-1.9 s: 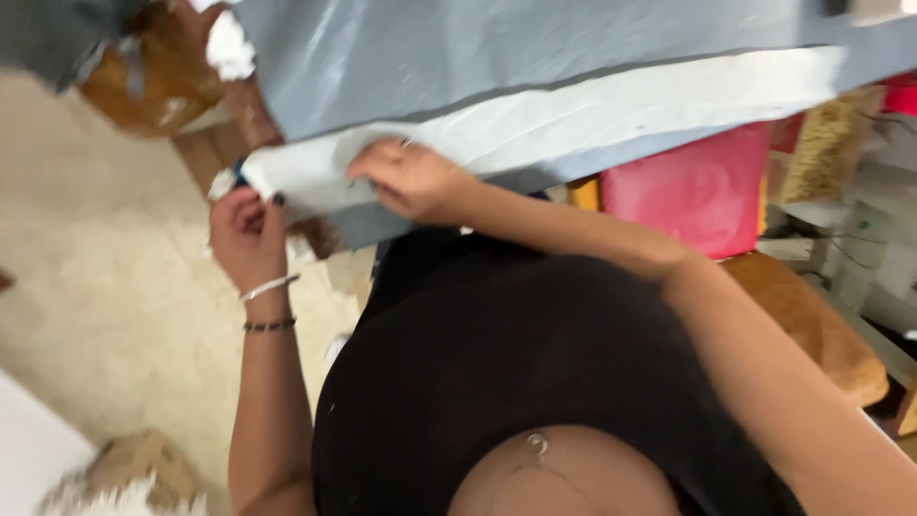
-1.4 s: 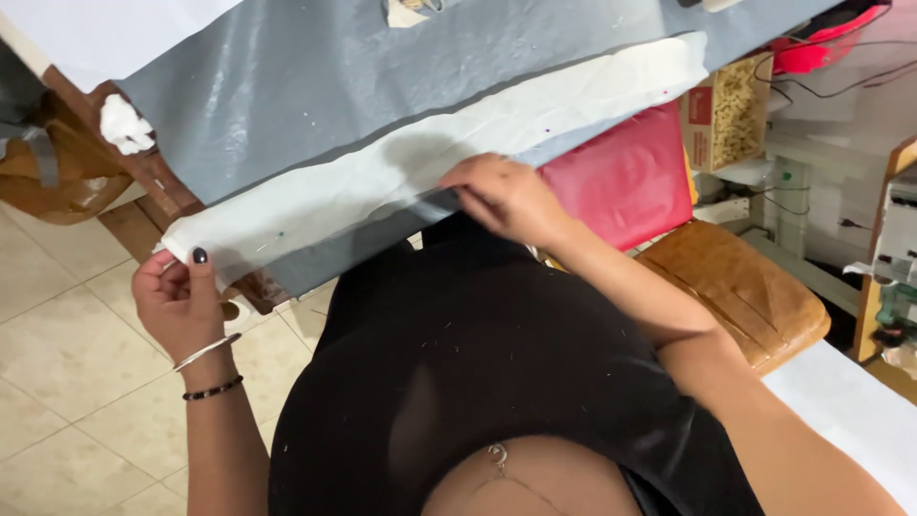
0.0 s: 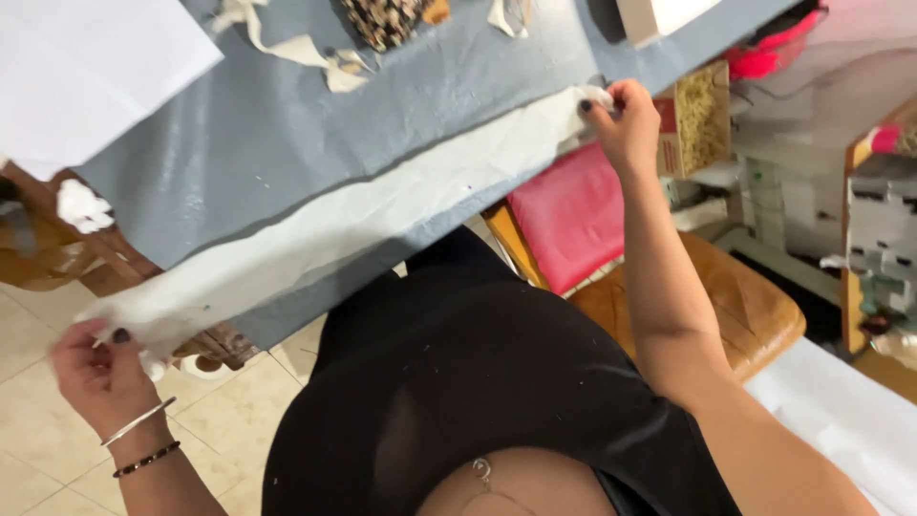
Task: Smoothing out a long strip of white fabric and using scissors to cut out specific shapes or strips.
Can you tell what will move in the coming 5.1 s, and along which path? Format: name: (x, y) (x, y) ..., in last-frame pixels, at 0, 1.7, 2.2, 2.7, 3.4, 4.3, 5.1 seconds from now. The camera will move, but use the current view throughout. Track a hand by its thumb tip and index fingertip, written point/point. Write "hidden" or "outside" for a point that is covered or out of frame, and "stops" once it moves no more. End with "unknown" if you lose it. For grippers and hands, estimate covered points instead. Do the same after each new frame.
long white fabric strip: (372, 209) (360, 129) (391, 96) (404, 113) (317, 249) (308, 267) (293, 291)
silver metal scissors: hidden hidden hidden hidden (357, 330) (351, 371) (354, 362)
left hand: (121, 348)/(97, 330) (230, 322)/(194, 340) (269, 335)/(246, 313) (270, 357)/(246, 343) (234, 375)/(224, 367) (261, 372)/(234, 379) (255, 388)/(240, 376)
right hand: (589, 105)/(605, 105) outside unknown

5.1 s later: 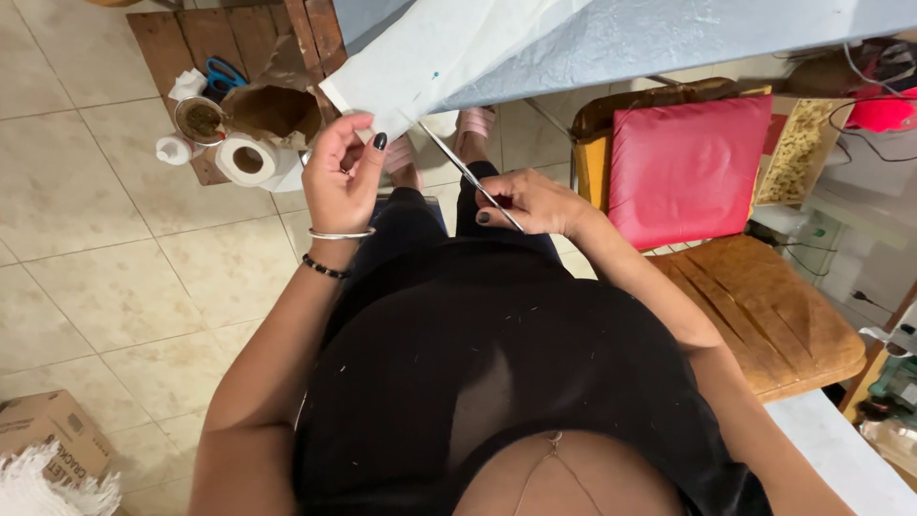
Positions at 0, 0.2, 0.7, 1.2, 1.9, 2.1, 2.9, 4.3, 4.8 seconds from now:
long white fabric strip: (480, 26) (479, 25) (485, 22) (482, 22) (491, 13) outside outside outside outside
silver metal scissors: (471, 176) (469, 176) (479, 173) (486, 172) (379, 166) (413, 89) (415, 68) outside outside
left hand: (374, 137)/(364, 114) (369, 134)/(360, 117) (353, 125)/(346, 116) (363, 125)/(363, 98) (358, 128)/(362, 107) (345, 133)/(325, 81) (340, 110)/(319, 87) (227, 115)/(223, 84) (528, 29)/outside
right hand: (474, 215)/(496, 215) (471, 214)/(493, 215) (485, 214)/(504, 216) (493, 213)/(507, 216) (410, 161)/(405, 123) (415, 110)/(413, 110) (403, 110)/(401, 111) (641, 79)/(642, 89) outside

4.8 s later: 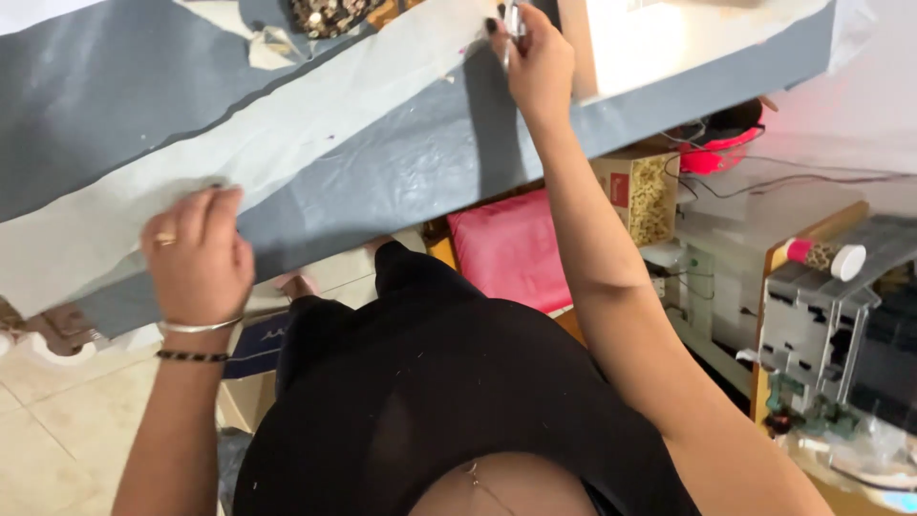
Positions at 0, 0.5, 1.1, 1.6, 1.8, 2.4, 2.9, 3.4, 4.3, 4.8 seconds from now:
long white fabric strip: (251, 143) (282, 166) (268, 200) (280, 196) (284, 199) (286, 196) (309, 194) (323, 192) (299, 194) (299, 196)
silver metal scissors: (512, 17) (562, 63) (545, 163) (508, 137) (525, 133) (548, 191) (521, 237) (521, 240) (513, 231) (513, 231)
left hand: (218, 236)/(227, 195) (185, 237)/(209, 199) (378, 259)/(390, 245) (478, 236)/(487, 177) (476, 235)/(495, 183) (470, 232)/(500, 186) (483, 190)/(486, 181) (488, 176)/(486, 188) (488, 199)/(485, 201) (487, 190)/(485, 195)
right hand: (502, 30)/(517, 17) (535, 101)/(552, 120) (523, 183)/(528, 179) (505, 150)/(522, 145) (518, 125)/(534, 141) (543, 221)/(549, 226) (534, 274)/(543, 279) (536, 273)/(542, 280) (516, 267)/(523, 277) (517, 267)/(525, 278)

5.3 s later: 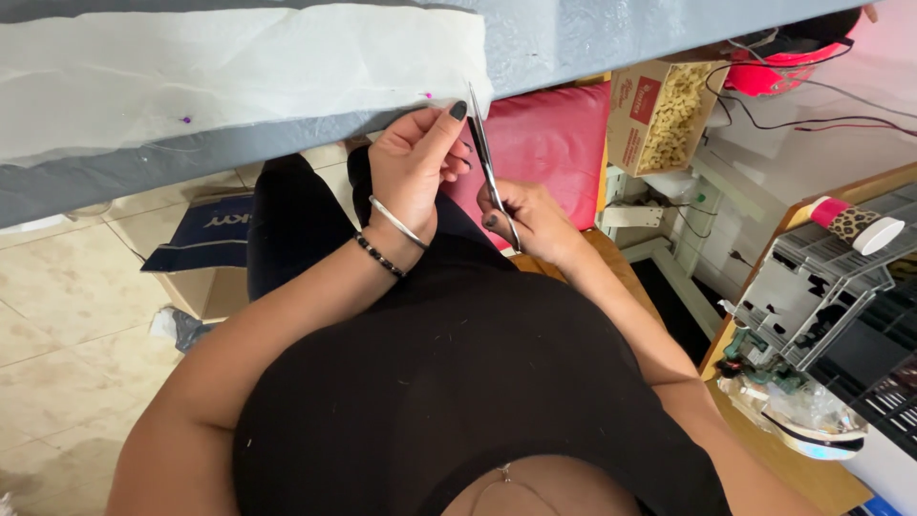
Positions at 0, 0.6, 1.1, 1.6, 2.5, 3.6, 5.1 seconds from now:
long white fabric strip: (122, 82) (124, 83) (128, 83) (127, 81) (118, 77) (101, 80) (112, 90)
silver metal scissors: (487, 165) (489, 153) (491, 148) (486, 145) (489, 155) (478, 145) (476, 157)
left hand: (461, 106)/(457, 118) (464, 111)/(458, 123) (464, 105)/(446, 104) (464, 107)/(442, 96) (454, 115)/(441, 105) (422, 149)/(414, 125) (395, 198)/(387, 152)
right hand: (478, 213)/(487, 221) (482, 208)/(490, 219) (488, 212)/(494, 221) (480, 210)/(485, 216) (486, 219)/(495, 231) (479, 217)/(491, 221) (493, 229)/(506, 216)

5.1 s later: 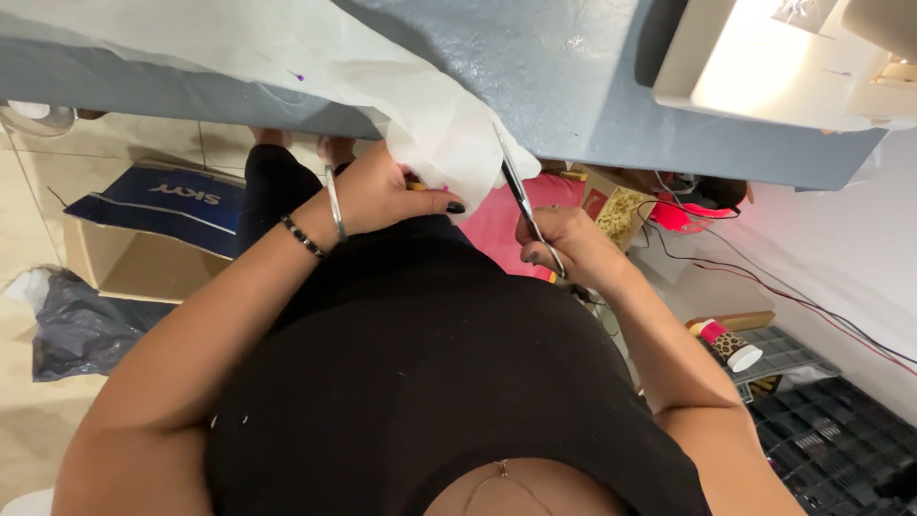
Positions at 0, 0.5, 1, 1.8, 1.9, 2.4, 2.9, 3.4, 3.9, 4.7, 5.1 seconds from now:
long white fabric strip: (258, 32) (254, 33) (227, 31) (221, 52) (218, 53) (220, 59) (216, 67) (212, 72) (197, 82) (193, 85) (205, 79)
silver metal scissors: (520, 195) (526, 186) (500, 180) (484, 191) (478, 193) (472, 194) (469, 196) (456, 186) (483, 193) (475, 198) (474, 193)
left hand: (456, 205)/(460, 166) (439, 193)/(439, 153) (391, 170)/(366, 126) (360, 194)/(339, 139) (361, 197)/(342, 145) (350, 206)/(322, 151) (345, 219)/(306, 159) (350, 230)/(319, 169) (335, 238)/(310, 172) (333, 243)/(326, 180) (335, 240)/(330, 179)
right hand: (523, 255)/(525, 251) (532, 254)/(534, 249) (511, 254)/(513, 247) (496, 258)/(502, 251) (493, 257)/(500, 249) (488, 261)/(498, 244) (489, 263)/(511, 244) (484, 263)/(504, 234) (508, 252)/(515, 228) (499, 254)/(510, 219) (504, 248)/(517, 215)

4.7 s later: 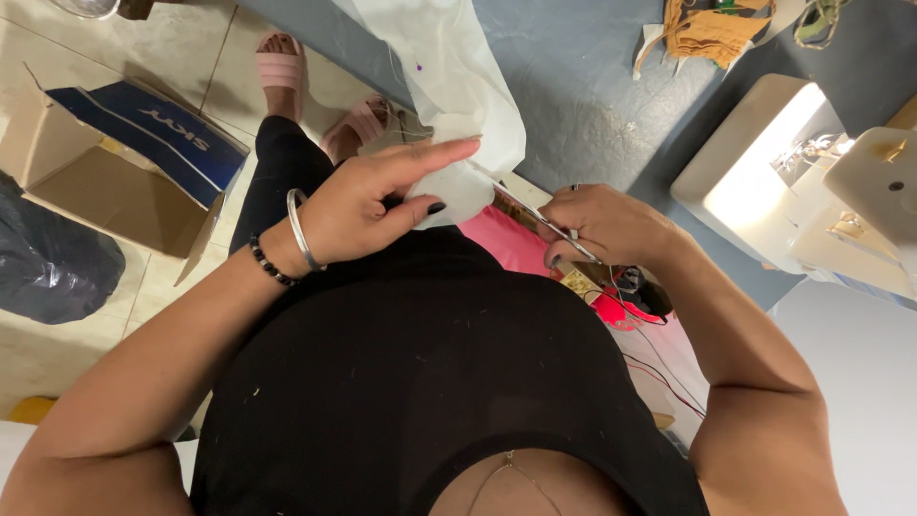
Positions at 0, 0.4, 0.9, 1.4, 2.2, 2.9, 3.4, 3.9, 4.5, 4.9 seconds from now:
long white fabric strip: (404, 20) (406, 21) (408, 22) (412, 22) outside outside (482, 11) outside outside (467, 3)
silver metal scissors: (533, 214) (531, 210) (530, 210) (529, 207) (627, 125) (611, 155) (634, 166) (610, 203) (566, 202) (561, 202)
left hand: (437, 198)/(469, 141) (431, 199)/(464, 143) (434, 200)/(470, 145) (441, 202)/(477, 144) (499, 190)/(516, 116) (542, 165)/(564, 160) (579, 142)/(563, 158) (520, 129)/(505, 121) (555, 136)/(540, 122) (569, 136)/(552, 122)
right hand: (542, 267)/(554, 242) (546, 264)/(559, 241) (549, 265)/(566, 240) (549, 257)/(572, 233) (567, 161)/(568, 169) (591, 183)/(606, 183) (605, 199)/(611, 195) (583, 239)/(585, 244) (548, 245)/(562, 262) (544, 244)/(560, 260)

